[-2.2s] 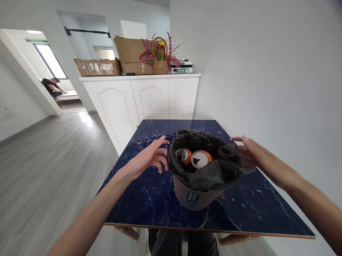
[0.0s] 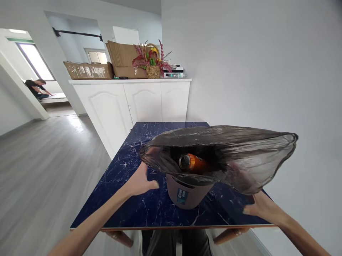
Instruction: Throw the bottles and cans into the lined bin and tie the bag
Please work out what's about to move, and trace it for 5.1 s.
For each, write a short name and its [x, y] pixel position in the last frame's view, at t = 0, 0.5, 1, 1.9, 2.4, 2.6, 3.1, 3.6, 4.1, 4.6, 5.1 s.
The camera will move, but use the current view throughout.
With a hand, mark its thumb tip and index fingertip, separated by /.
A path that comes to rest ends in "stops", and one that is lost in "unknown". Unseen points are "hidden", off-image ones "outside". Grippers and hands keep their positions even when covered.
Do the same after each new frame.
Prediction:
black trash bag filled with cans and bottles: [214, 156] [203, 144] [197, 149] [192, 156] [190, 160] [187, 162] [190, 156] [195, 156] [199, 158] [198, 159] [194, 161]
left hand: [161, 186]/[161, 153] [179, 123]/[187, 123] [162, 108]/[162, 121] [190, 125]/[182, 135] [170, 120]/[166, 144] [177, 120]/[174, 137] [202, 164]/[179, 128] [187, 156]/[185, 147] [185, 153]/[186, 153] [192, 155]/[194, 152] [201, 130]/[194, 142]
right hand: [234, 202]/[225, 177] [234, 127]/[224, 124] [242, 113]/[249, 119] [187, 149]/[193, 159] [188, 123]/[184, 130] [169, 155]/[169, 144] [176, 135]/[174, 140] [184, 127]/[182, 137] [195, 138]/[202, 150] [204, 137]/[208, 136] [200, 138]/[198, 139]

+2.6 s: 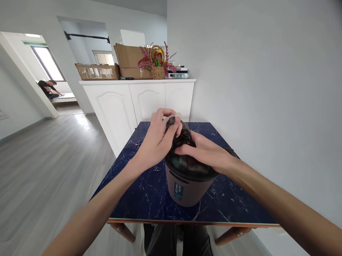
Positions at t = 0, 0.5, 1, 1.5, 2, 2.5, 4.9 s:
black trash bag filled with cans and bottles: [189, 156] [191, 151] [196, 152] [200, 153] [199, 155] [195, 157] hidden
left hand: [179, 117]/[177, 133] [202, 157]/[181, 124] [188, 151]/[187, 143] [187, 148]/[188, 148] [193, 150]/[195, 147] [202, 127]/[195, 138] [147, 171]/[145, 176]
right hand: [172, 149]/[172, 139] [178, 131]/[177, 136] [186, 124]/[184, 134] [196, 133]/[203, 146] [205, 134]/[208, 133] [201, 135]/[199, 136] unknown

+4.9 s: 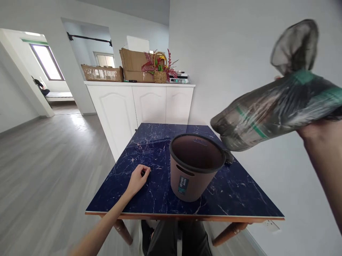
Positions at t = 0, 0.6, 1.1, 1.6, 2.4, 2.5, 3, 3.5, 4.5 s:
mauve plastic waste bin: [194, 166] [194, 166] [194, 166] [196, 161] [174, 153] stops
black trash bag filled with cans and bottles: hidden [254, 168] [246, 173] stops
empty black bin liner: [228, 156] [228, 156] [228, 156] [228, 156] [228, 156] [228, 156] [207, 153] [204, 155] [200, 159]

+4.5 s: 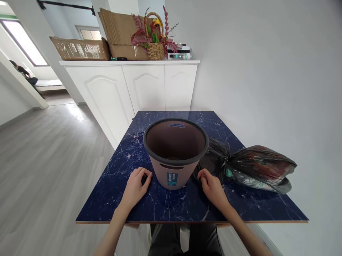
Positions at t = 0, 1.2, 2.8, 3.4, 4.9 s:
empty black bin liner: [212, 161] [214, 182] [264, 225] hidden hidden
left hand: [152, 174]/[151, 177] [153, 172]/[151, 175] [185, 198]/[178, 211] [96, 196]/[104, 198] [93, 217]/outside
right hand: [203, 176]/[200, 179] [217, 185]/[217, 180] [239, 209]/[226, 196] [198, 251]/outside [129, 219]/[131, 236]

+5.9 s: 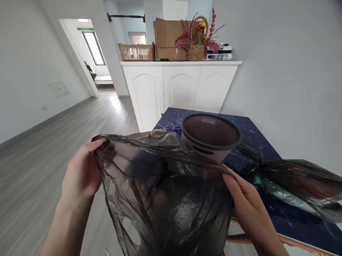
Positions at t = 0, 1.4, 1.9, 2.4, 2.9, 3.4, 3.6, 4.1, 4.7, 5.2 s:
empty black bin liner: [163, 196] [130, 192] [163, 155] [237, 137] [223, 121] [208, 118] [204, 126] [197, 130] [199, 131] [201, 135]
right hand: [219, 172]/[204, 165] [160, 174]/[157, 181] [263, 88]/[257, 108] outside/[337, 82] [272, 94]/[257, 106] [240, 108]/[229, 111] [228, 117]/[219, 122] [208, 140]/[210, 143] [208, 126]/[208, 130] [209, 120]/[211, 127]

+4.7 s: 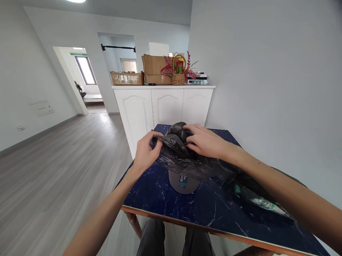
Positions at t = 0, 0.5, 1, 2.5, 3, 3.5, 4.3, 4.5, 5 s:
mauve plastic waste bin: [185, 175] [185, 175] [185, 175] [185, 175] [184, 164] [185, 157] [227, 151] [235, 149] [237, 152]
empty black bin liner: [182, 151] [184, 155] [186, 142] [188, 159] [184, 159] [185, 150] [229, 142] [238, 141] [242, 143]
left hand: [160, 140]/[164, 138] [154, 140]/[156, 142] [162, 125]/[162, 130] [152, 167]/[151, 165] [151, 171]/[151, 174] [151, 171]/[152, 172] [150, 171]/[151, 172] [150, 171]/[151, 172] [151, 173]/[152, 175]
right hand: [189, 146]/[190, 149] [190, 141]/[192, 146] [208, 134]/[212, 141] [203, 150]/[196, 146] [183, 158]/[181, 158] [189, 161]/[195, 158] unknown

